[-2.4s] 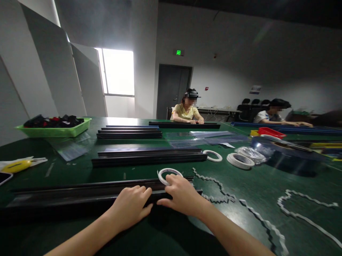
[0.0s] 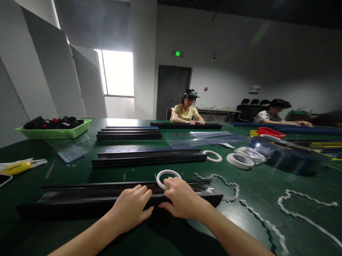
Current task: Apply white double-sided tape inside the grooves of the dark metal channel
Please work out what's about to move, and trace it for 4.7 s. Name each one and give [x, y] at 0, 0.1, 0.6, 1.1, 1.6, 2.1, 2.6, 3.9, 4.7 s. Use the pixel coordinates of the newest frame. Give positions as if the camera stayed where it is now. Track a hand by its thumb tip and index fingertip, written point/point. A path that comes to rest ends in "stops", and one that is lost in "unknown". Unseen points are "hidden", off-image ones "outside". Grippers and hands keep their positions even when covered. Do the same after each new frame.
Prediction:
dark metal channel: [123, 199] [124, 199] [130, 187] [141, 186] [144, 188] [146, 188] [145, 188] [164, 174] [170, 177]
white double-sided tape roll: [169, 179] [169, 180] [176, 168] [183, 170] [195, 172] [189, 173] [186, 167] [182, 164] [192, 167]
left hand: [152, 204]/[150, 200] [152, 205]/[150, 201] [147, 193]/[148, 191] [147, 192]/[146, 190] [148, 195]/[147, 192] [147, 195]/[145, 192] [148, 194]/[147, 191] [140, 183]/[143, 182] [140, 184]/[143, 182]
right hand: [160, 206]/[168, 199] [160, 208]/[168, 200] [167, 190]/[171, 186] [172, 190]/[179, 186] [176, 195]/[184, 187] [174, 195]/[183, 189] [170, 183]/[173, 172] [172, 182]/[173, 182] [183, 184]/[184, 182]

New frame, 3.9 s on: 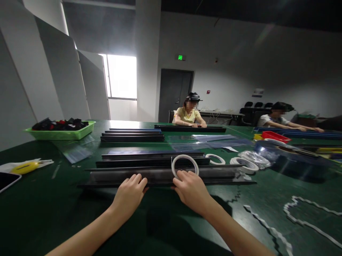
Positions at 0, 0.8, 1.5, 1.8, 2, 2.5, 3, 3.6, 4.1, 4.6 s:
dark metal channel: [167, 177] [173, 180] [174, 184] [174, 186] [174, 186] [184, 188] [184, 188] [195, 191] [201, 191] [205, 192]
white double-sided tape roll: [185, 167] [194, 171] [198, 175] [179, 174] [179, 174] [186, 173] [175, 175] [179, 176] [175, 177] [170, 179]
left hand: [144, 185]/[146, 184] [144, 186]/[146, 185] [147, 189]/[147, 185] [146, 189]/[147, 184] [147, 189]/[148, 184] [149, 192]/[148, 188] [149, 192]/[148, 189] [152, 194]/[147, 193] [154, 197]/[147, 196] [155, 198]/[146, 199]
right hand: [175, 185]/[176, 185] [186, 188]/[187, 186] [183, 191]/[190, 186] [168, 188]/[172, 186] [168, 185]/[172, 187] [176, 189]/[183, 191] [167, 191]/[170, 190] [169, 196]/[176, 192] [170, 197]/[175, 196] [163, 198]/[165, 196]

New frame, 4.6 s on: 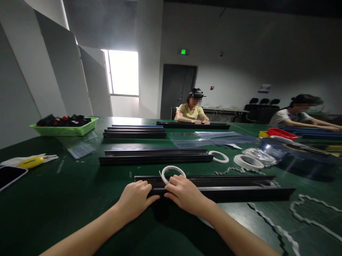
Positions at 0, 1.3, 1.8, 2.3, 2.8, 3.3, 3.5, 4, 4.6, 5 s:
white double-sided tape roll: [173, 176] [167, 179] [179, 181] [171, 183] hidden hidden hidden hidden hidden hidden
left hand: [158, 194]/[150, 194] [152, 179]/[153, 180] [146, 172]/[146, 175] [141, 181]/[140, 186] [143, 179]/[141, 184] [141, 180]/[139, 185] stops
right hand: [167, 195]/[169, 192] [170, 189]/[158, 182] [175, 183]/[166, 176] [171, 181]/[168, 183] [169, 182]/[165, 186] [170, 186]/[165, 192] [170, 185]/[162, 185] [176, 181]/[174, 186] [175, 184]/[174, 187] [176, 188]/[173, 186]

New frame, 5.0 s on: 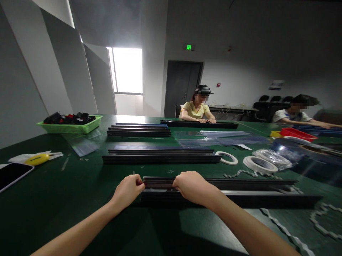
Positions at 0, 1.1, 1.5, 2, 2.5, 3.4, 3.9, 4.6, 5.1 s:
dark metal channel: [226, 193] [226, 193] [226, 193] [226, 193] [226, 193] [225, 193] [222, 193] [212, 193] [212, 194]
left hand: [144, 183]/[142, 188] [144, 182]/[144, 187] [145, 182]/[144, 187] [145, 182]/[144, 187] [140, 184]/[141, 183] [156, 198]/[153, 190] [155, 199]/[150, 196] [147, 200]/[140, 194] [147, 200]/[143, 192]
right hand: [182, 192]/[178, 190] [181, 187]/[179, 191] [181, 188]/[180, 192] [181, 188]/[180, 192] [184, 188]/[180, 190] [183, 188]/[179, 190] [186, 187]/[184, 188] stops

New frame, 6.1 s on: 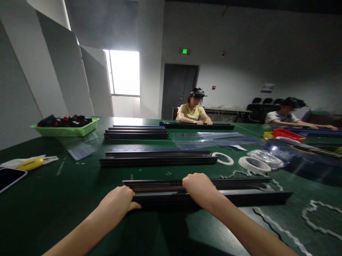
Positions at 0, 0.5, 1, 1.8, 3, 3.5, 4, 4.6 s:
left hand: [142, 202]/[135, 204] [141, 203]/[133, 198] [141, 203]/[134, 197] [141, 204]/[136, 197] [142, 204]/[132, 197] [142, 203]/[139, 193] [143, 203]/[142, 195] [148, 202]/[143, 195]

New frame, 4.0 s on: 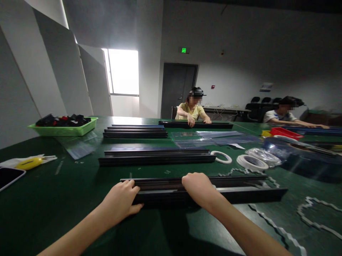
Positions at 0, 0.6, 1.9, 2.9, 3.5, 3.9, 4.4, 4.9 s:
dark metal channel: [199, 192] [199, 192] [199, 192] [198, 191] [192, 193] stops
left hand: [142, 201]/[141, 193] [146, 200]/[142, 193] [146, 199]/[140, 192] [148, 200]/[145, 195] [140, 202]/[136, 205] [139, 203]/[132, 197] [140, 204]/[140, 192] [142, 205]/[134, 197]
right hand: [189, 184]/[187, 186] [190, 185]/[187, 186] [190, 185]/[187, 186] [191, 184]/[188, 187] [194, 186]/[190, 189] stops

